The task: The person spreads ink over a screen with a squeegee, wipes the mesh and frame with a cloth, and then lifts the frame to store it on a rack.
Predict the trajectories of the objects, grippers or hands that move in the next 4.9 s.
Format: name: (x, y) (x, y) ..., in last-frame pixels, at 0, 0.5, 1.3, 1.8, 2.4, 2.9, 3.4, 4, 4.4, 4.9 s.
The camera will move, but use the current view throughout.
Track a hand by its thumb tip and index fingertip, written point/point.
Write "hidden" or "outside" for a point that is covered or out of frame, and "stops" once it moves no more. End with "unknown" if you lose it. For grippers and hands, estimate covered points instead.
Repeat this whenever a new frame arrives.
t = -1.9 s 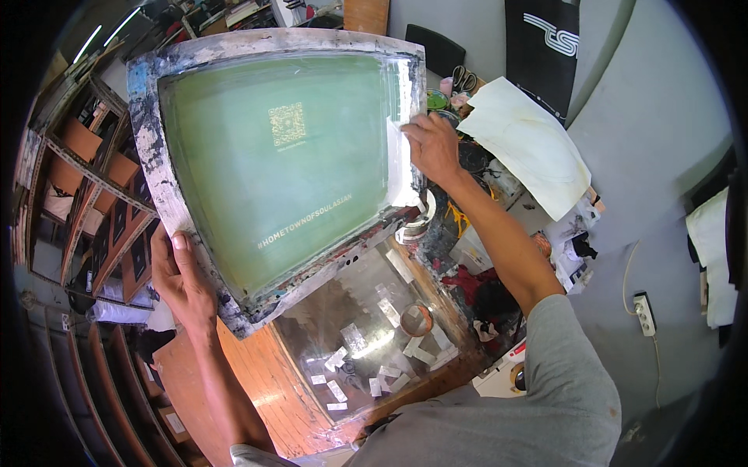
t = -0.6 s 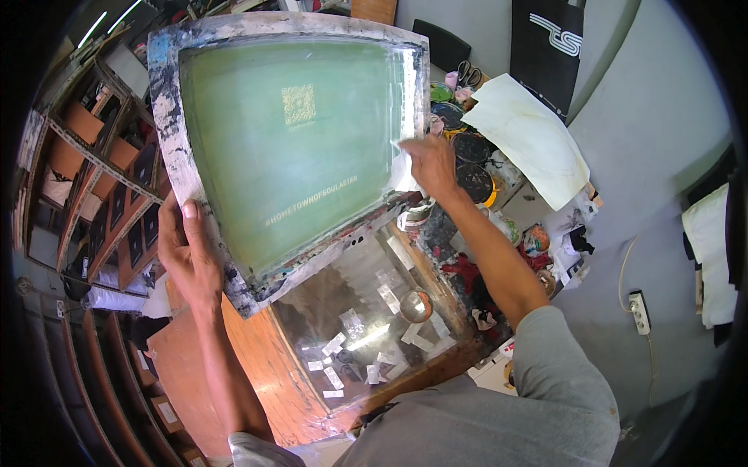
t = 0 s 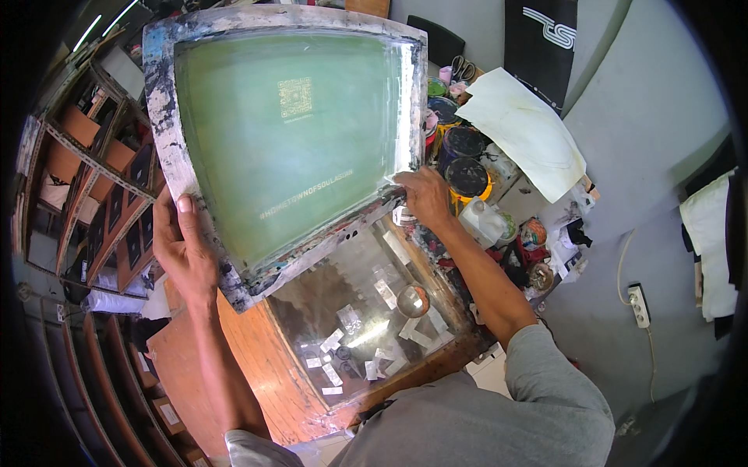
green mesh printing screen frame: (290, 142) (290, 140) (292, 136) (292, 139) (294, 137) (304, 139) (330, 138) (337, 140) (338, 140) (351, 142)
small ink-covered scraper card: (395, 179) (396, 69) (414, 57) (405, 138) (413, 51) (403, 174) (402, 180) (401, 182) stops
left hand: (183, 197)/(186, 180) (183, 201)/(184, 183) (185, 197)/(188, 181) (180, 204)/(183, 186) (187, 204)/(185, 183) (184, 210)/(185, 184) (211, 230)/(186, 197) (221, 232)/(190, 199) (224, 234)/(190, 197) (240, 250)/(199, 208)
right hand: (411, 183)/(400, 178) (416, 75)/(402, 71) (424, 67)/(413, 58) (418, 143)/(405, 138) (429, 59)/(419, 51) (419, 173)/(408, 163) (419, 181)/(407, 171) (414, 182)/(406, 177) (414, 184)/(406, 179) (419, 186)/(411, 180)

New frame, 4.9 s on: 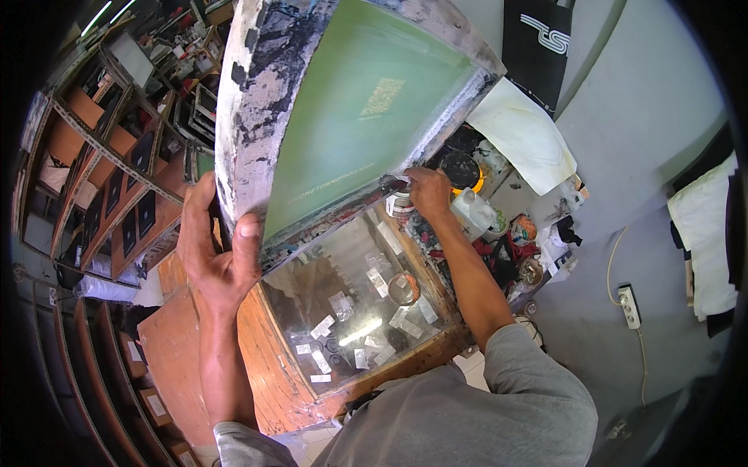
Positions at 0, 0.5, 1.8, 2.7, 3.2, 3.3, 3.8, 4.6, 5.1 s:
green mesh printing screen frame: (360, 123) (370, 124) (336, 102) (357, 121) (361, 123) (365, 120) (360, 119) (359, 114) (357, 113)
small ink-covered scraper card: (400, 179) (401, 179) (454, 65) (400, 176) stops
left hand: (252, 212)/(215, 173) (260, 217)/(219, 175) (216, 144)/(203, 121) (241, 178)/(221, 144) (249, 182)/(227, 150) (252, 178)/(229, 145) (246, 174)/(225, 142) (239, 168)/(221, 136) (245, 158)/(223, 131)
right hand: (416, 179)/(408, 172) (415, 180)/(407, 173) (463, 72)/(457, 64) (414, 174)/(403, 168) (411, 174)/(401, 169) (412, 174)/(402, 169) (419, 176)/(408, 170) (413, 174)/(401, 168) (410, 173)/(400, 168)

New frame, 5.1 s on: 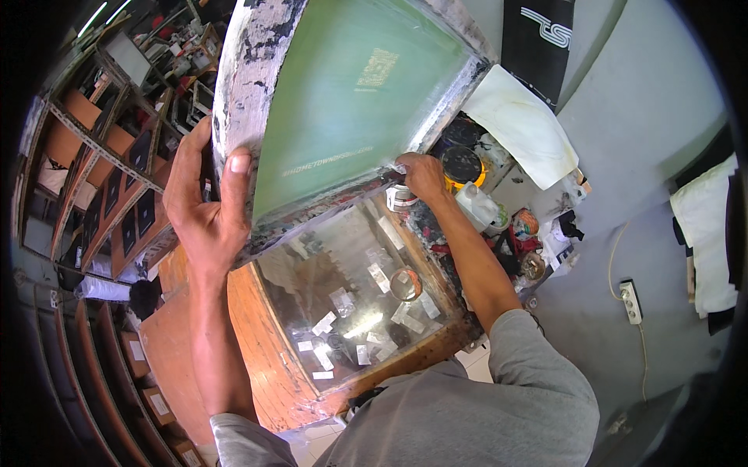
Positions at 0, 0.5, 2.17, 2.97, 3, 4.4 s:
green mesh printing screen frame: (353, 100) (347, 104) (269, 139) (262, 151) (261, 151) (289, 235)
small ink-covered scraper card: (397, 167) (402, 169) (401, 159) (440, 137) (444, 133) (456, 128)
left hand: (239, 148)/(216, 122) (229, 149)/(209, 131) (167, 163)/(172, 165) (167, 199)/(172, 192) (166, 201)/(171, 193) (304, 334)/(309, 328)
right hand: (409, 166)/(399, 160) (419, 174)/(408, 168) (415, 167)/(409, 168) (450, 139)/(448, 140) (453, 134)/(452, 135) (380, 197)/(377, 196)

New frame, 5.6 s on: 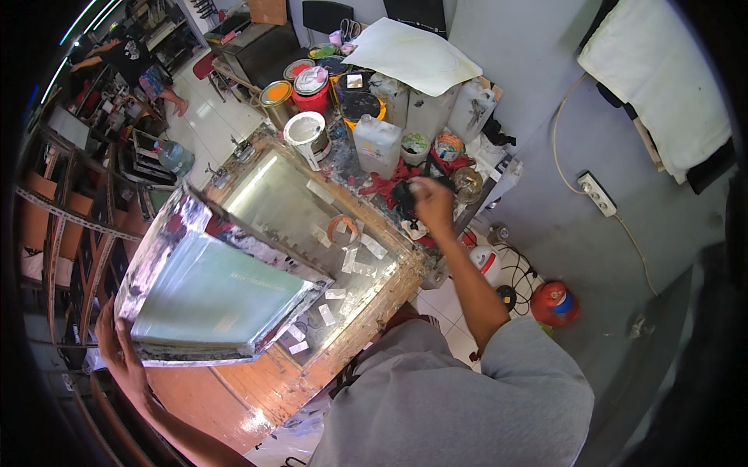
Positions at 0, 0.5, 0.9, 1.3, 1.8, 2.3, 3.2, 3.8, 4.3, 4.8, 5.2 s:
green mesh printing screen frame: (216, 292) (219, 300) (221, 304) (215, 292) (213, 290) (211, 289) (191, 318) (185, 321) (184, 327) (188, 326) (196, 317)
red rag: (446, 162) (446, 162) (440, 166) (473, 124) (455, 120) (371, 251) (210, 188) (242, 180) (227, 185) (220, 159) (239, 159)
left hand: (115, 321)/(109, 302) (112, 325)/(108, 306) (110, 326)/(106, 306) (115, 317)/(112, 298) (116, 306)/(110, 288) (117, 311)/(111, 293) (128, 301)/(120, 288) (127, 308)/(118, 296) (128, 313)/(117, 299) (128, 318)/(117, 305) (131, 326)/(117, 311)
right hand: (415, 187)/(415, 179) (463, 152)/(459, 149) (447, 170)/(445, 164) (483, 106)/(472, 109) (475, 100)/(446, 87) (387, 283)/(377, 260) (184, 195)/(148, 184) (224, 196)/(198, 162) (201, 226)/(174, 180) (193, 188)/(180, 172) (219, 166)/(214, 168)

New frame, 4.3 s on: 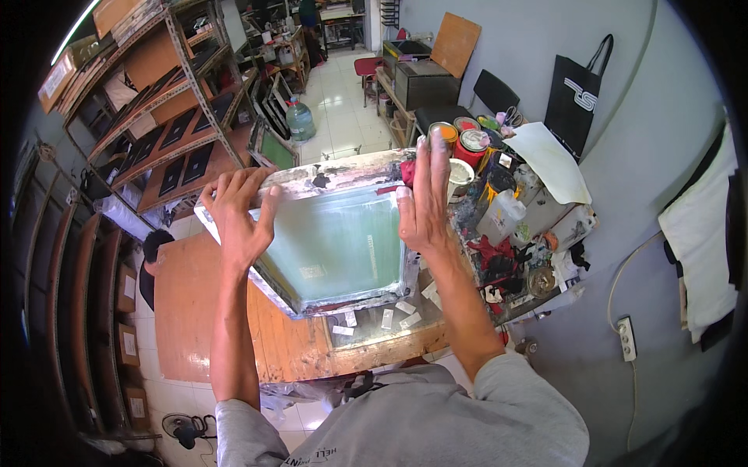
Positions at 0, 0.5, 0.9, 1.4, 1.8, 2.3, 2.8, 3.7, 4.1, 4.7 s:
green mesh printing screen frame: (327, 239) (331, 241) (341, 240) (338, 254) (334, 258) (341, 255) (303, 253) (280, 330) (279, 338) (272, 335)
red rag: (407, 173) (415, 153) (425, 162) (424, 185) (418, 189) (401, 172) (349, 128) (257, 309) (238, 330) (273, 387)
left hand: (275, 190)/(268, 173) (271, 194)/(266, 177) (269, 201)/(261, 181) (271, 220)/(260, 199) (289, 224)/(259, 200) (294, 232)/(268, 199) (222, 225)/(204, 219) (238, 380)/(248, 388) (256, 389)/(262, 390) (247, 391)/(256, 391)
right hand: (406, 184)/(420, 142) (417, 156)/(420, 140) (438, 158)/(426, 156) (427, 191)/(417, 176) (419, 189)/(427, 162) (422, 151)/(411, 162) (350, 123)/(347, 130) (261, 306)/(259, 299) (236, 330)/(234, 326) (278, 390)/(276, 390)

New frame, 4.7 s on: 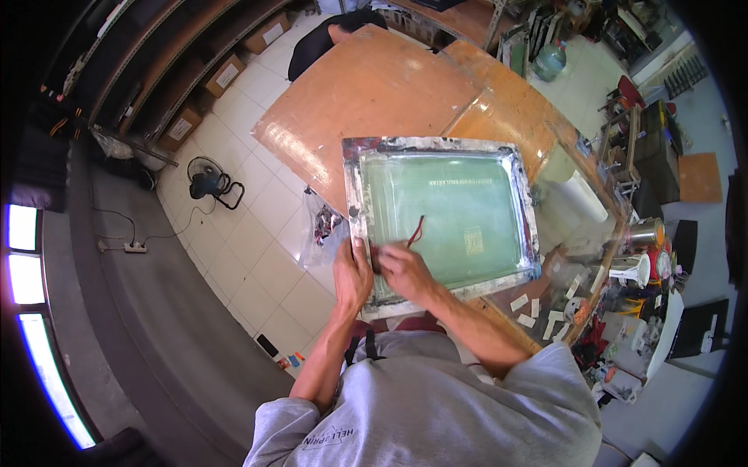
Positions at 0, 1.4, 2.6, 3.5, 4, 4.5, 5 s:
red rag: (380, 255) (357, 170) (379, 294) (390, 227) (384, 161) (364, 161) (380, 266)
left hand: (357, 239)/(361, 244) (362, 251)/(361, 257) (354, 241)/(353, 258) (357, 243)/(355, 246) (365, 242)/(359, 243) (368, 249)/(364, 250) (354, 243)/(349, 233)
right hand: (382, 263)/(381, 261) (368, 182)/(359, 174) (389, 300)/(379, 303) (402, 224)/(392, 231) (393, 170)/(386, 166) (369, 166)/(366, 161) (382, 269)/(386, 272)

